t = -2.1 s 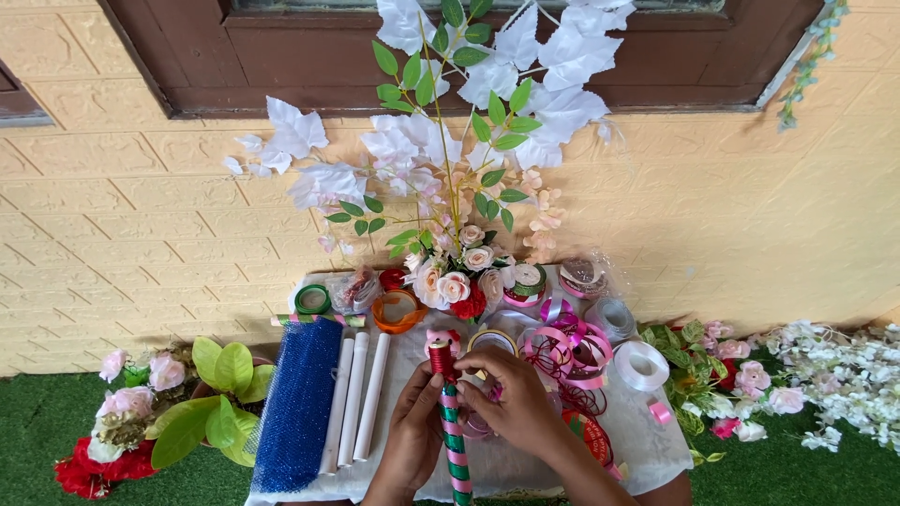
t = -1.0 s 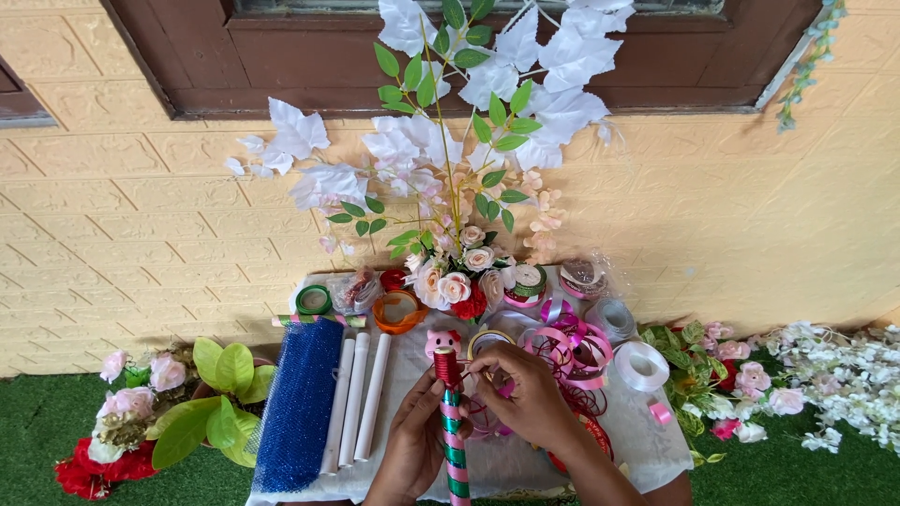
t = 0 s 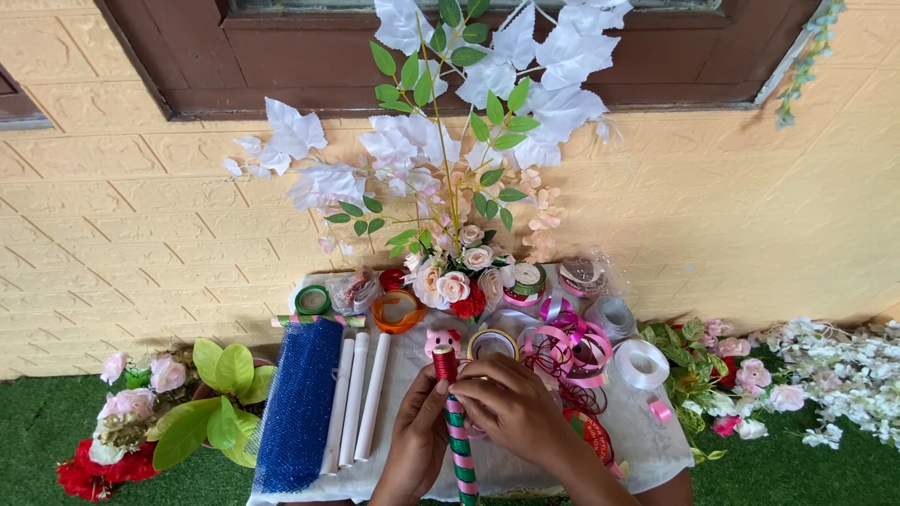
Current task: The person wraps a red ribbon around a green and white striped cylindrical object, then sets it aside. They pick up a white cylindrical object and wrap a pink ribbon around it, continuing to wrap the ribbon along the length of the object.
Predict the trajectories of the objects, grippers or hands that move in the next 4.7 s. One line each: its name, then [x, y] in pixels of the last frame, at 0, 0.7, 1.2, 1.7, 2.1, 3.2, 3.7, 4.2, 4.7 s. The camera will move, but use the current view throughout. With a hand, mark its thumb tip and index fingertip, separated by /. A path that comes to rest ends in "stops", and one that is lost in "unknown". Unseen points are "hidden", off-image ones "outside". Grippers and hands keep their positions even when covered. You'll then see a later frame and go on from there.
left hand: [444, 383]/[457, 368] [445, 384]/[458, 369] [448, 384]/[461, 371] [447, 385]/[462, 371] [449, 384]/[468, 372] [451, 388]/[466, 375] [446, 385]/[469, 379] [453, 385]/[474, 372] [456, 388]/[476, 373]
right hand: [457, 396]/[453, 387] [458, 398]/[456, 386] [459, 394]/[460, 386] [457, 393]/[462, 388] [464, 396]/[463, 386] [483, 381]/[475, 377] [471, 391]/[460, 373] [464, 399]/[458, 382] [467, 393]/[467, 384]

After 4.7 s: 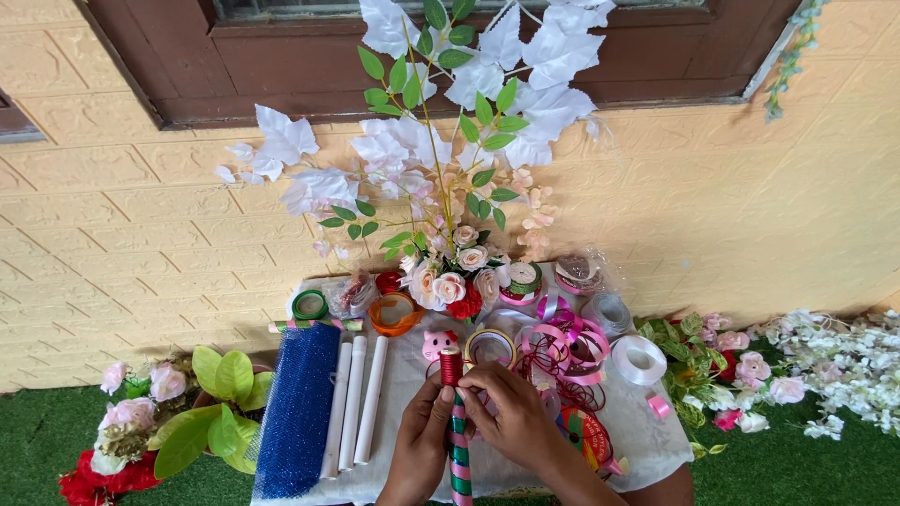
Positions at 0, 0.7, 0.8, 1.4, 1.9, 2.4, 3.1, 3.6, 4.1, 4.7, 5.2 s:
green and pink striped tube with red tip: [458, 433] [458, 433] [458, 433] [457, 433] [455, 434] [451, 436] [443, 421] [421, 419] [409, 419] [409, 418] [388, 406]
white tube: [371, 399] [371, 399] [371, 399] [371, 399] [371, 399] [371, 399] [371, 399] [371, 399] [368, 392] [372, 391] [325, 403]
thin dark red cord: [564, 382] [565, 383] [565, 383] [565, 383] [567, 382] [567, 383] [519, 377] stops
left hand: [451, 389]/[471, 373] [451, 386]/[469, 372] [451, 387]/[470, 374] [450, 387]/[470, 377] [445, 391]/[465, 380] [438, 395]/[458, 387] [430, 371]/[442, 367] [390, 367]/[418, 365] [369, 393]/[355, 379] [375, 407]/[366, 387] [327, 425]/[310, 408]
right hand: [462, 393]/[461, 384] [462, 392]/[462, 383] [462, 393]/[462, 384] [469, 394]/[467, 381] [474, 389]/[483, 398] [470, 392]/[482, 404] [464, 388]/[469, 360] [417, 455]/[423, 439] [403, 440]/[407, 442] [405, 436]/[406, 437] [380, 429]/[386, 429]

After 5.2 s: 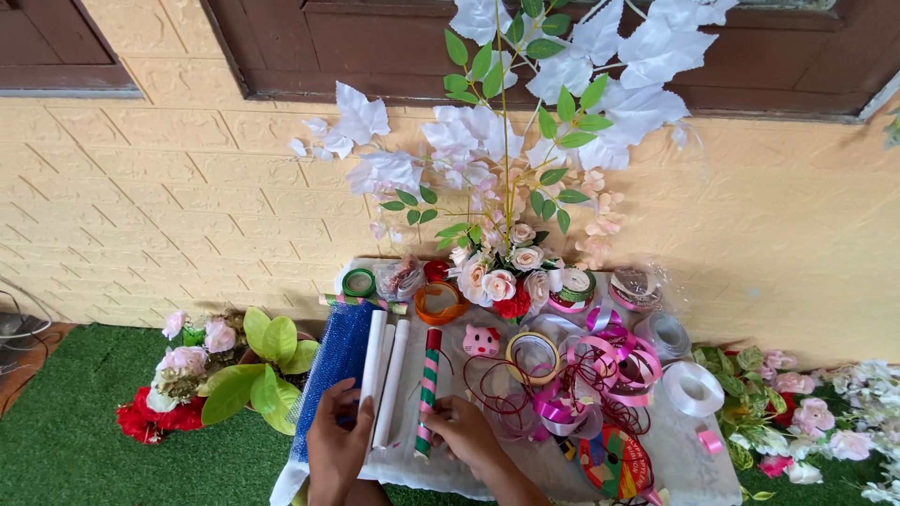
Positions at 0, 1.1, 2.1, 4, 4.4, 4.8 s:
green and pink striped tube with red tip: [427, 392] [409, 386] stops
white tube: [370, 379] [515, 419] [460, 405] [455, 408] [475, 403] [467, 387]
left hand: [369, 401]/[354, 382] [494, 451]/[493, 421] [456, 385]/[457, 369] [453, 385]/[457, 373] [471, 398]/[478, 379] [470, 401]/[462, 371]
right hand: [419, 413]/[423, 414] [543, 408]/[532, 404] [461, 445]/[469, 412] [471, 448]/[474, 447] [474, 442]/[477, 416] [473, 446]/[478, 413]

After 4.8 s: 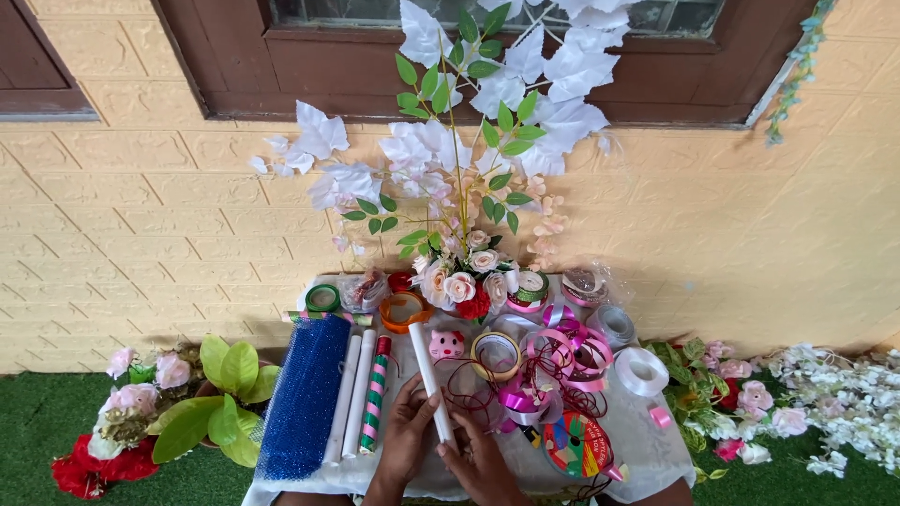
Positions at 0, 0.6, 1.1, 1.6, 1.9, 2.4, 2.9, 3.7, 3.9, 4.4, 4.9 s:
white tube: [432, 384] [412, 384] stops
thin dark red cord: [527, 382] [527, 382] [527, 382] [527, 382] [527, 382] [527, 382] [530, 380] [554, 364] [569, 375] stops
left hand: [436, 399]/[427, 373] [415, 391]/[410, 368] stops
right hand: [441, 440]/[444, 412] [438, 450]/[436, 449] [461, 446]/[460, 441] [584, 419]/[583, 396] [500, 478]/[499, 463] [477, 428]/[489, 408] [458, 407]/[471, 406] [553, 362]/[562, 328] [459, 425]/[457, 411] [444, 401]/[448, 396] [524, 370]/[518, 364]

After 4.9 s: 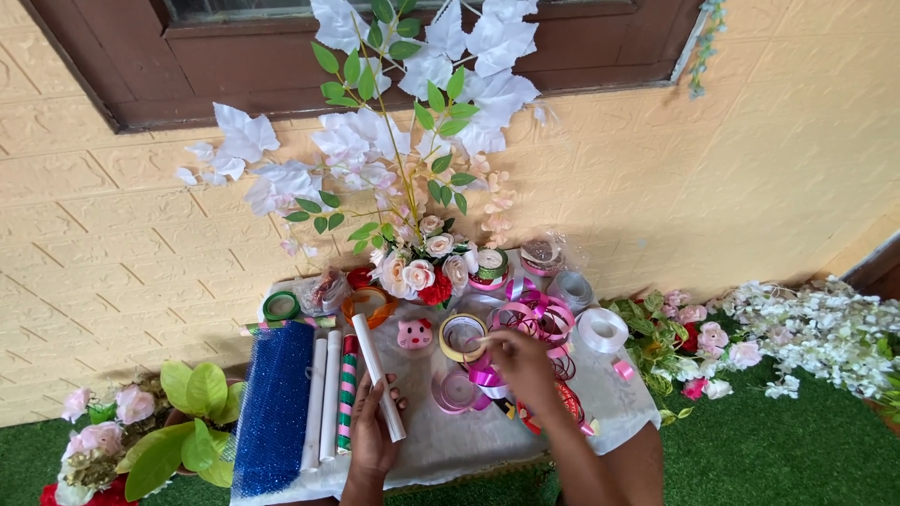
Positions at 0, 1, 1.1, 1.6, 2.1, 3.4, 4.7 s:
pink ribbon roll: [456, 388] [449, 381] [449, 381] [463, 390] [593, 341] [597, 375] [609, 368]
right hand: [487, 346]/[481, 341] [466, 407]/[446, 386] [464, 409]/[434, 372] [450, 395]/[449, 375] [612, 334]/[605, 328] [601, 403]/[599, 373] [628, 382]/[632, 377]

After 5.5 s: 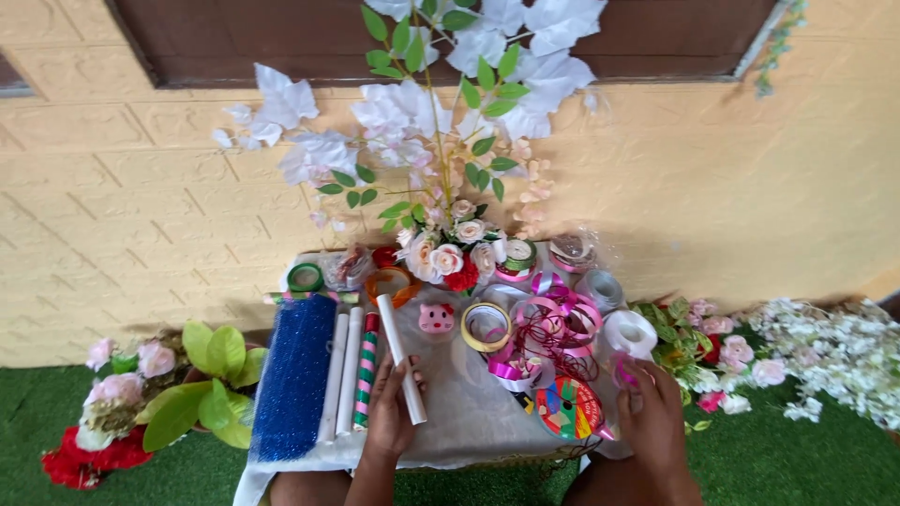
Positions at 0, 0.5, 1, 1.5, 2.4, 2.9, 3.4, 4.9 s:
white tube: [401, 358] [416, 362] [426, 370] [429, 365] [414, 359] stops
left hand: [403, 367]/[400, 347] [427, 378]/[427, 360] [425, 375]/[432, 362] [432, 379]/[431, 353] [422, 376]/[416, 351] [415, 373]/[412, 360] stops
right hand: [626, 390]/[626, 363] [436, 405]/[435, 381] [441, 399]/[432, 394] [443, 393]/[433, 394] [425, 421]/[428, 381] [431, 417]/[438, 383] [429, 419]/[439, 386] [428, 420]/[435, 397]

